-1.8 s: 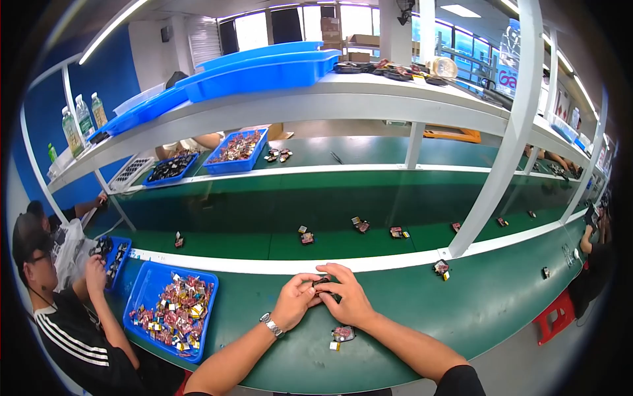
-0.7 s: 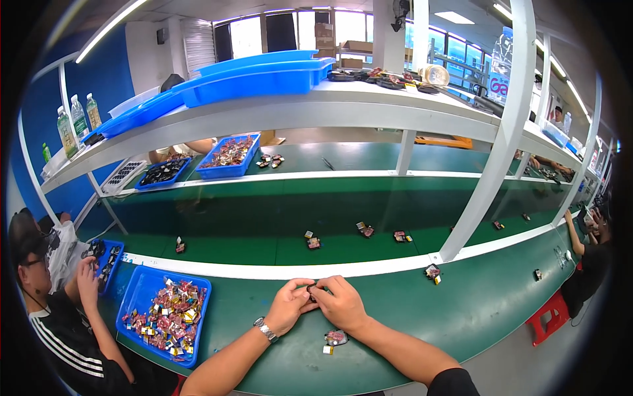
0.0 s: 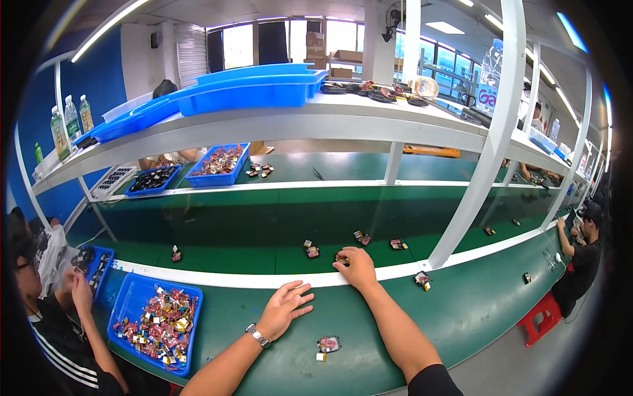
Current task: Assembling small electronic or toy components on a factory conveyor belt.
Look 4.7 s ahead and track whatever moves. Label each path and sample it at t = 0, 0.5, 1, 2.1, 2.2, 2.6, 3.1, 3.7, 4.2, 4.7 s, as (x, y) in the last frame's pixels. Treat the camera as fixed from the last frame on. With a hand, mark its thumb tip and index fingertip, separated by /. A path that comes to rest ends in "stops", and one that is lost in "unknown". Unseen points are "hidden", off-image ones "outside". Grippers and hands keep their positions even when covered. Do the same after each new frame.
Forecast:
black module with red circuit board and battery: (341, 258) (416, 249) stops
black module with red circuit board and battery: (363, 238) (368, 239) (297, 323) (266, 298) (266, 299) (286, 301) (303, 302) (306, 302) (299, 300) (309, 296)
left hand: (298, 296)/(302, 283) (300, 297)/(307, 287) (302, 304)/(317, 308) (303, 308)/(311, 297) (303, 312)/(311, 299) (303, 314)/(311, 300) (301, 311)/(308, 300) stops
right hand: (335, 263)/(339, 254) (363, 243)/(379, 231) (316, 326)/(310, 293) (313, 317)/(312, 310) (312, 318)/(310, 312) (311, 320)/(310, 313) (310, 316)/(309, 310) (308, 316)/(304, 308) stops

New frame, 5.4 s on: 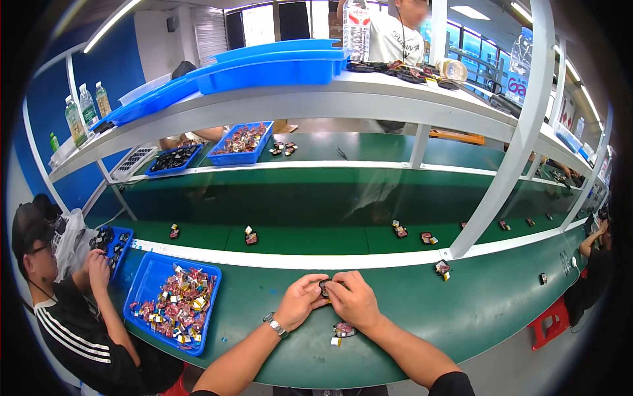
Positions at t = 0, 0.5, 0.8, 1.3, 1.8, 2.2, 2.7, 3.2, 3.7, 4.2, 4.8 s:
black module with red circuit board and battery: (325, 288) (326, 288) (340, 294) (373, 258) (375, 248) stops
black module with red circuit board and battery: (400, 231) (400, 231) (400, 231) (400, 231) (423, 232) (362, 250) (315, 283) (325, 274) (312, 284) (306, 292) (335, 287)
left hand: (319, 289)/(325, 278) (320, 288)/(326, 278) (320, 286)/(324, 275) (287, 285)/(293, 283) (273, 302)/(280, 301) (312, 275)/(320, 276) (316, 292)/(327, 283) (321, 295)/(328, 283) (323, 294)/(331, 282) (325, 300)/(333, 284) (320, 295)/(329, 285)
right hand: (331, 291)/(330, 285) (331, 292)/(329, 285) (327, 289)/(328, 281) (354, 255)/(360, 241) (415, 240)/(427, 226) (378, 260)/(382, 239) (339, 299)/(336, 281) (334, 296)/(334, 287) (337, 297)/(333, 290) (334, 297)/(332, 292) (331, 300)/(331, 294)

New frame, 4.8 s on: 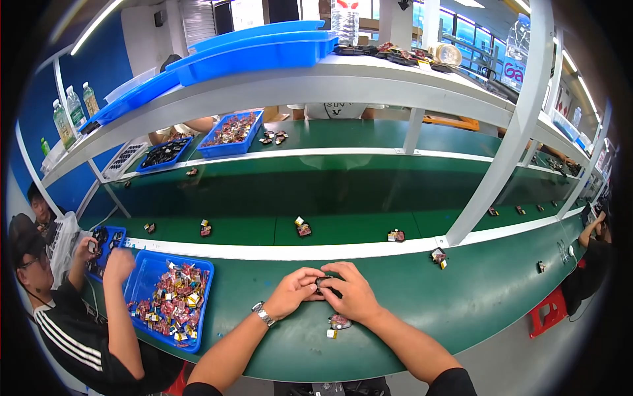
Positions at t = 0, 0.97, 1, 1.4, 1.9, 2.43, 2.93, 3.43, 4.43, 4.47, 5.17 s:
black module with red circuit board and battery: (323, 284) (319, 281) (319, 280) (323, 279) (320, 280) (318, 283) (321, 281) (372, 224) (396, 232) stops
black module with red circuit board and battery: (303, 229) (303, 229) (303, 229) (303, 229) (303, 229) (303, 229) (303, 229) (303, 229) (315, 291) stops
left hand: (314, 286)/(323, 275) (313, 282)/(319, 273) (313, 283)/(318, 273) (314, 280)/(318, 271) (315, 281)/(320, 271) (315, 281)/(321, 272) (315, 280)/(319, 271) (311, 276)/(313, 261) (312, 280)/(323, 277) (313, 279)/(323, 272) (315, 285)/(325, 272)
right hand: (326, 291)/(325, 285) (323, 291)/(317, 283) (323, 292)/(317, 283) (324, 290)/(318, 280) (326, 286)/(324, 280) (328, 285)/(325, 279) (324, 285)/(323, 277) (364, 229)/(369, 220) (328, 293)/(319, 276) (329, 292)/(319, 275) (330, 294)/(329, 287)

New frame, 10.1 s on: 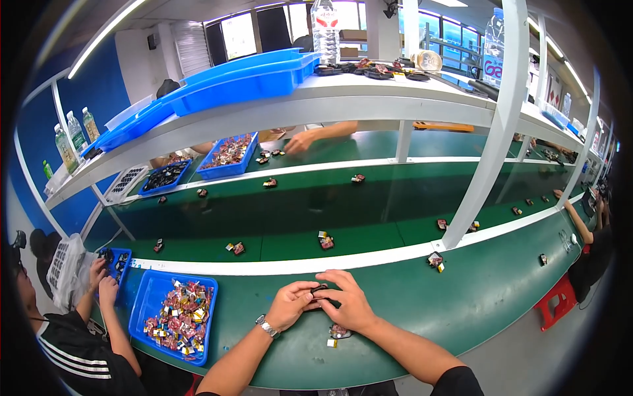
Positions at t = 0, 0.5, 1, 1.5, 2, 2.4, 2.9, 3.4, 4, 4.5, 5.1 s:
black module with red circuit board and battery: (318, 292) (309, 292) (289, 293) (285, 296) (291, 292) (372, 235) (377, 242) stops
black module with red circuit board and battery: (325, 242) (325, 242) (325, 242) (325, 242) (325, 242) (325, 242) (329, 255) (272, 312) (281, 304) (286, 306) (291, 309)
right hand: (322, 301)/(317, 294) (322, 299)/(318, 291) (323, 296)/(320, 289) (325, 296)/(321, 291) (320, 296)/(318, 289) (380, 237)/(381, 233) (354, 252)/(363, 236) (327, 300)/(322, 277) (327, 296)/(323, 289) (330, 302)/(327, 298) (328, 301)/(326, 295)

